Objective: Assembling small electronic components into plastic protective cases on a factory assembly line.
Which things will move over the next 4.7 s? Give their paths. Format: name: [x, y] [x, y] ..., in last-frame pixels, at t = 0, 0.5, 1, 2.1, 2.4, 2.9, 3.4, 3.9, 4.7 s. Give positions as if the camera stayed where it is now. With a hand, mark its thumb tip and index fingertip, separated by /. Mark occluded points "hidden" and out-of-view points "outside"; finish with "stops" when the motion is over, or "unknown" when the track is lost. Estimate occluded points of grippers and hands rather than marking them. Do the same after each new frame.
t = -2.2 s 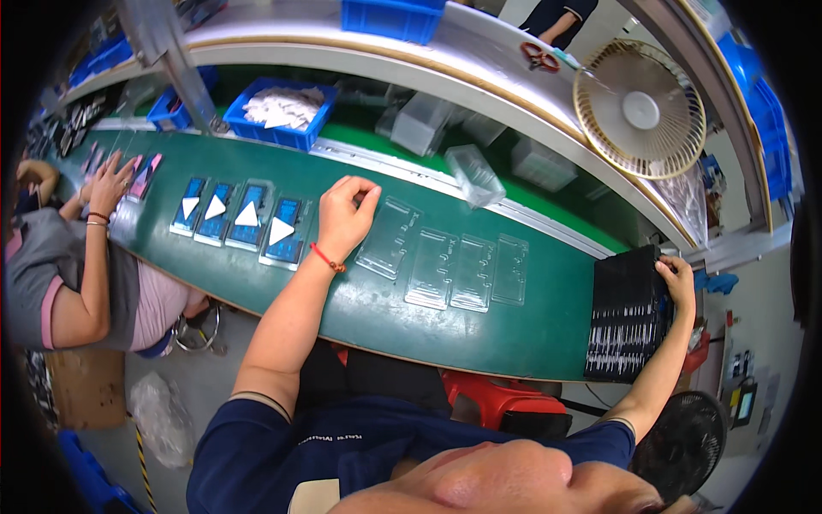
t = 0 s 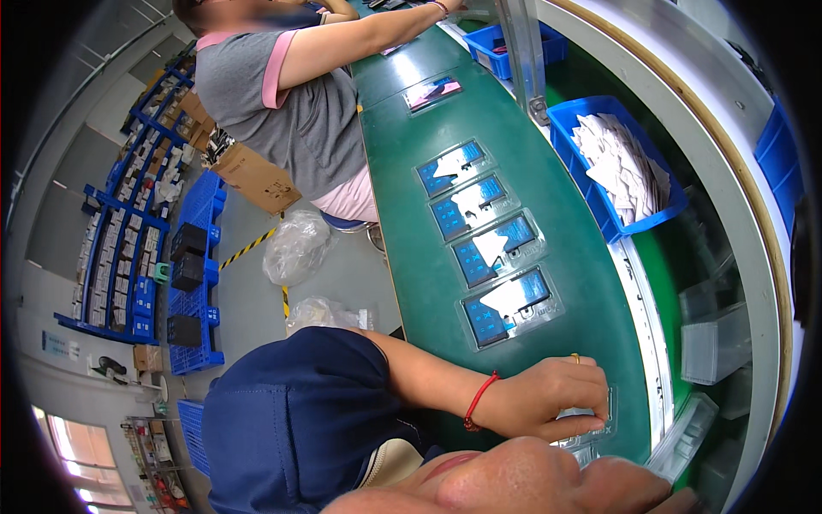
left hand: [597, 424]/[596, 421] [600, 418]/[599, 415] [618, 411]/[619, 404] unknown

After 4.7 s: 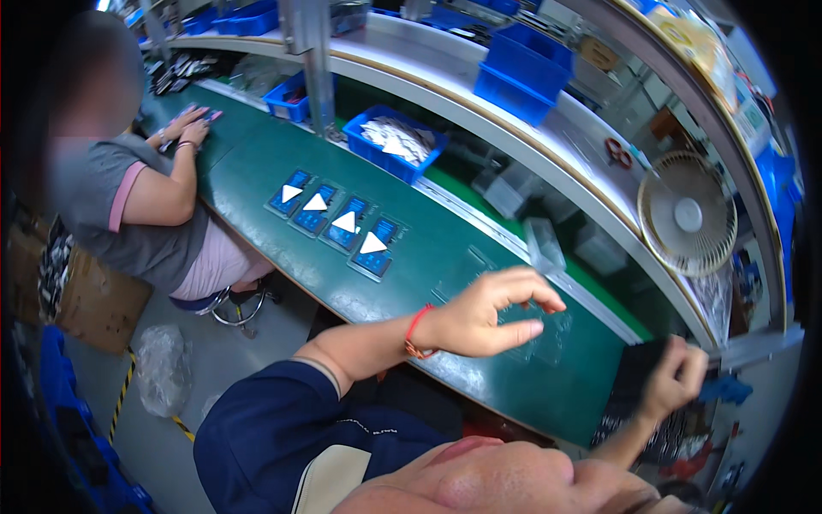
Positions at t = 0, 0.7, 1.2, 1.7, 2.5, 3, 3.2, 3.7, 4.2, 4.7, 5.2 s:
clear plastic case: [465, 276] [465, 276] [465, 276] [465, 276] [465, 276] [465, 276] [465, 276] [458, 278] [421, 266] stops
clear plastic case: [495, 311] [495, 311] [495, 311] [495, 311] [495, 311] [495, 311] [495, 311] [488, 315] [455, 301] [447, 301] [447, 301]
clear plastic case: [555, 337] [555, 337] [555, 337] [555, 337] [555, 337] [555, 337] [555, 337] [546, 340] [521, 327] stops
blue L-shaped battery: hidden [440, 332] [490, 266] [456, 280] [456, 277] [456, 277] [456, 277] [454, 272] [420, 262] [415, 269] [415, 269]
blue L-shaped battery: hidden [437, 332] [410, 295] [417, 290] [499, 302] [499, 302] [499, 302] [488, 312] [452, 298] [446, 301] [446, 301]
blue L-shaped battery: hidden [429, 328] [402, 292] [406, 289] [475, 323] [514, 328] [487, 320] stops
blue L-shaped battery: hidden [421, 325] [393, 290] [397, 289] [452, 316] [457, 318] [479, 323] [545, 338] [518, 325] stops
left hand: [530, 339]/[553, 310] [436, 358]/[448, 331] [404, 306]/[414, 283] [418, 312]/[422, 288] [461, 333]/[467, 311] [463, 337]/[463, 303] [478, 342]/[484, 307] [476, 320]/[485, 287] [454, 309]/[457, 276] [394, 141]/[404, 134] [400, 133]/[407, 128]
right hand: [676, 340]/[675, 356] [444, 333]/[453, 310] [495, 261]/[511, 244] [465, 282]/[485, 260] [480, 315]/[495, 292] [514, 319]/[536, 303] [485, 325]/[496, 317] [540, 337]/[561, 323] [518, 328]/[533, 312] stops

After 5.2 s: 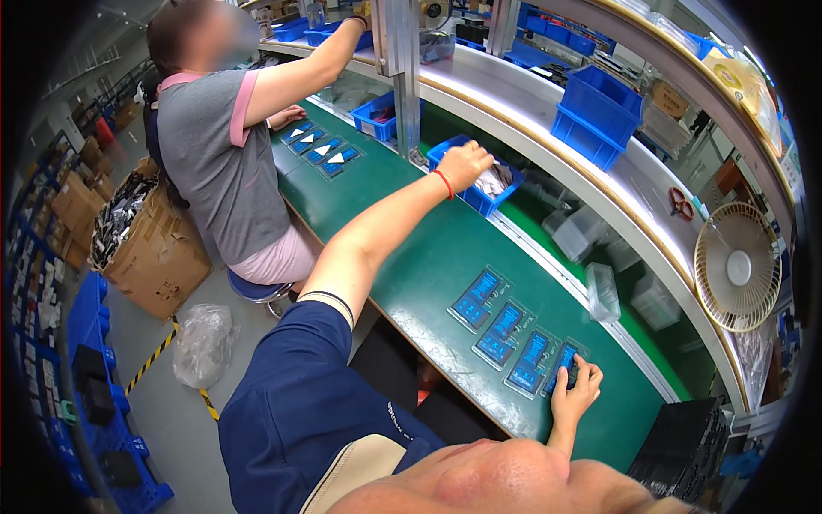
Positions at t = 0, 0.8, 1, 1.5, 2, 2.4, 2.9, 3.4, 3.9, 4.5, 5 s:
clear plastic case: [479, 299] [479, 299] [479, 299] [479, 299] [479, 299] [479, 299] [479, 299] [488, 295] [380, 206] [346, 177] [346, 177]
clear plastic case: [502, 333] [502, 333] [502, 333] [502, 333] [502, 333] [502, 333] [502, 333] [518, 323] [400, 225] [360, 195] [360, 195]
clear plastic case: [532, 361] [532, 361] [532, 361] [532, 361] [532, 361] [532, 361] [532, 361] [542, 361] [424, 250] [384, 210] [384, 210]
clear plastic case: [565, 370] [565, 370] [565, 370] [565, 370] [565, 370] [565, 370] [565, 370] [569, 364] [460, 263] [422, 232] [422, 232]
blue L-shaped battery: [477, 299] [477, 299] [477, 299] [477, 299] [477, 299] [477, 299] [477, 299] [488, 293] [381, 203] [345, 176] [345, 176]
blue L-shaped battery: [500, 333] [500, 333] [500, 333] [500, 333] [500, 333] [500, 333] [500, 333] [523, 318] [402, 220] [360, 194] [360, 194]
blue L-shaped battery: [529, 361] [529, 361] [529, 361] [529, 361] [529, 361] [529, 361] [529, 361] [543, 356] [425, 248] [383, 209] [383, 209]
blue L-shaped battery: [563, 369] [563, 369] [563, 369] [563, 369] [563, 369] [563, 369] [563, 369] [568, 360] [460, 259] [420, 230] [420, 230]
white triangular pick: hidden [483, 280] [480, 284] [473, 294] [473, 294] [473, 294] [473, 294] [483, 295] [411, 233] [346, 179] [346, 179]
white triangular pick: hidden [493, 302] [497, 331] [490, 340] [489, 340] [489, 340] [457, 304] [425, 268] [396, 236] [364, 207] [364, 207]
white triangular pick: hidden hidden hidden hidden hidden [530, 328] [530, 357] [536, 358] [419, 252] [382, 214] [382, 214]
white triangular pick: hidden hidden hidden hidden hidden [543, 327] [552, 350] [560, 372] [453, 268] [410, 225] [410, 225]
left hand: [479, 163]/[486, 159] [480, 280]/[482, 279] [471, 293]/[470, 288] [467, 182]/[456, 168] [456, 167]/[452, 163] [527, 325]/[536, 319] [546, 345]/[548, 338] [529, 350]/[535, 317] [406, 245]/[405, 217] [461, 265]/[472, 239] [530, 386]/[550, 376]
right hand: [563, 371]/[578, 358] [499, 304]/[505, 294] [504, 329]/[508, 317] [505, 336]/[511, 331] [503, 335]/[507, 332] [545, 328]/[550, 321] [555, 374]/[563, 372] [514, 398]/[550, 361] [413, 282]/[430, 253] [653, 392]/[666, 385] [681, 479]/[691, 472]

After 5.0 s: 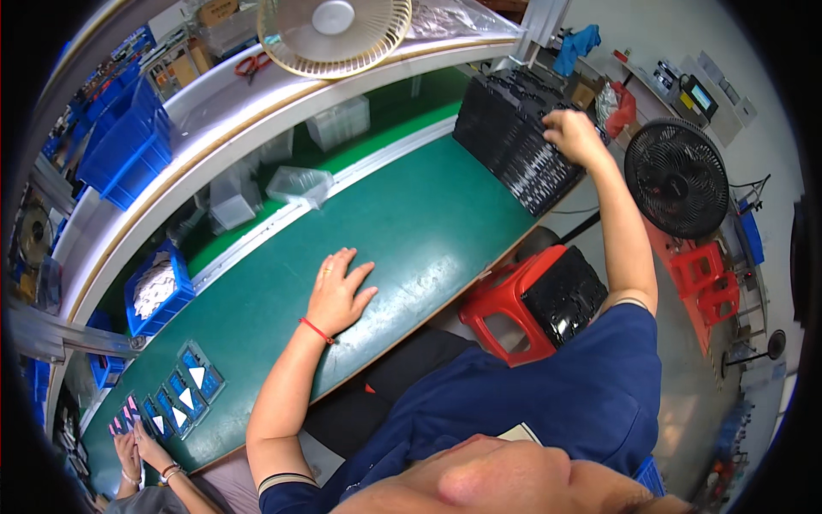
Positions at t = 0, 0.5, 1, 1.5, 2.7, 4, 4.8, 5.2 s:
black plastic tray: [546, 109] [621, 235] [586, 263] [562, 281] hidden [556, 286] stops
clear plastic case: hidden hidden hidden hidden hidden [318, 239] [333, 243] [335, 239]
right hand: [549, 131]/[546, 118] [595, 244]/[605, 240] unknown

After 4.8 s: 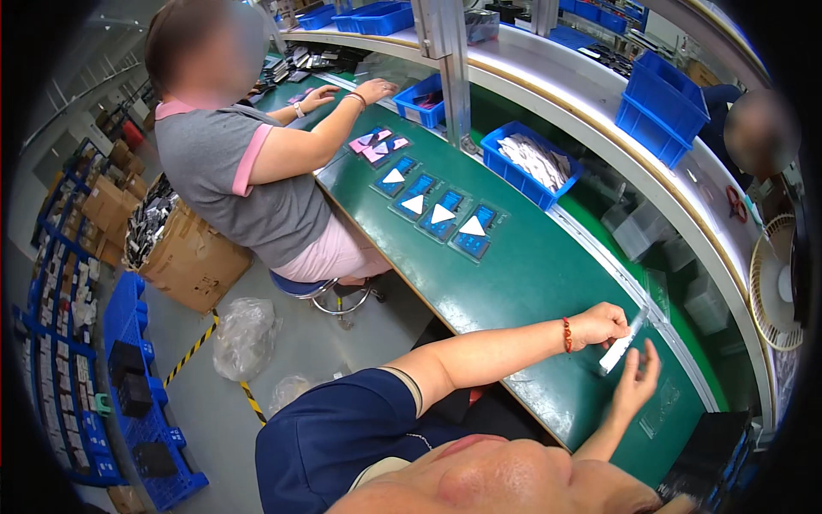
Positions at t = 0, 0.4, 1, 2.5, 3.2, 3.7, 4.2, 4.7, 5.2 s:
clear plastic case: [660, 409] [660, 409] [660, 409] [647, 399] [641, 402] stops
clear plastic case: [619, 348] [623, 350] [641, 383] [627, 385] stops
clear plastic case: [622, 344] [627, 343] [618, 342] [608, 362] stops
clear plastic case: [624, 341] [629, 339] [628, 327] [586, 343] [575, 338] stops
left hand: [630, 332]/[624, 335] [628, 327]/[622, 332] [629, 330]/[623, 328] [571, 390]/[594, 369] [566, 366]/[585, 346] [566, 368]/[577, 353] [570, 365]/[574, 357] [572, 364]/[570, 359] [570, 366]/[569, 361]
right hand: [635, 356]/[653, 346] [630, 353]/[635, 343] [613, 337]/[636, 322] [628, 398]/[654, 402] unknown

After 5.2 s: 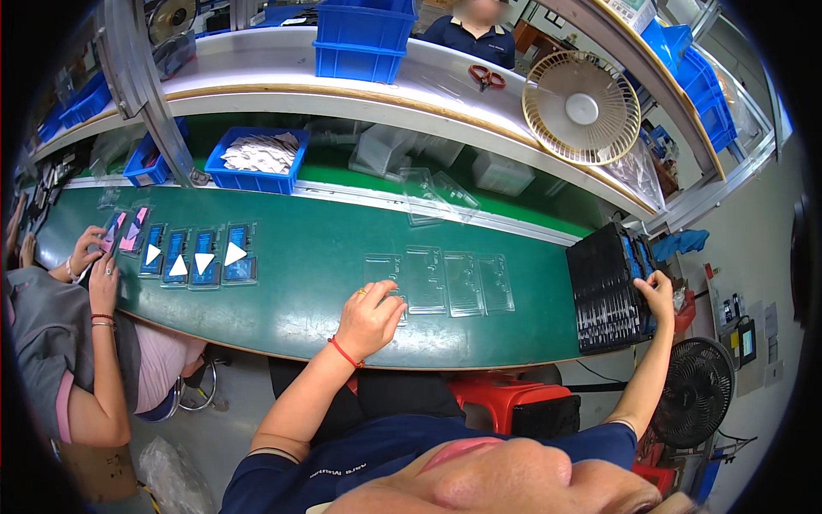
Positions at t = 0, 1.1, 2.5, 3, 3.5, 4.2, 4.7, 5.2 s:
blue L-shaped battery: hidden hidden hidden [424, 322] [409, 318] [377, 283] stops
blue L-shaped battery: hidden hidden hidden [423, 325] [371, 323] [395, 314] [422, 278] [423, 278]
blue L-shaped battery: hidden hidden hidden [428, 323] [362, 324] [368, 312] [382, 311] [462, 278]
blue L-shaped battery: hidden hidden hidden [428, 328] [353, 329] [360, 317] [367, 317] [388, 310]
left hand: [402, 307]/[397, 305] [395, 301]/[391, 302] [421, 296]/[416, 297] [452, 349]/[454, 326] [397, 342]/[390, 316] [399, 329]/[380, 295] [395, 320]/[386, 294] [420, 324]/[392, 288]
right hand: [639, 280]/[652, 287] [639, 239]/[652, 245] [656, 213]/[663, 225] [408, 318]/[414, 292] [414, 299]/[406, 268] [397, 306]/[389, 276] [427, 268]/[437, 241] [460, 269]/[466, 252]

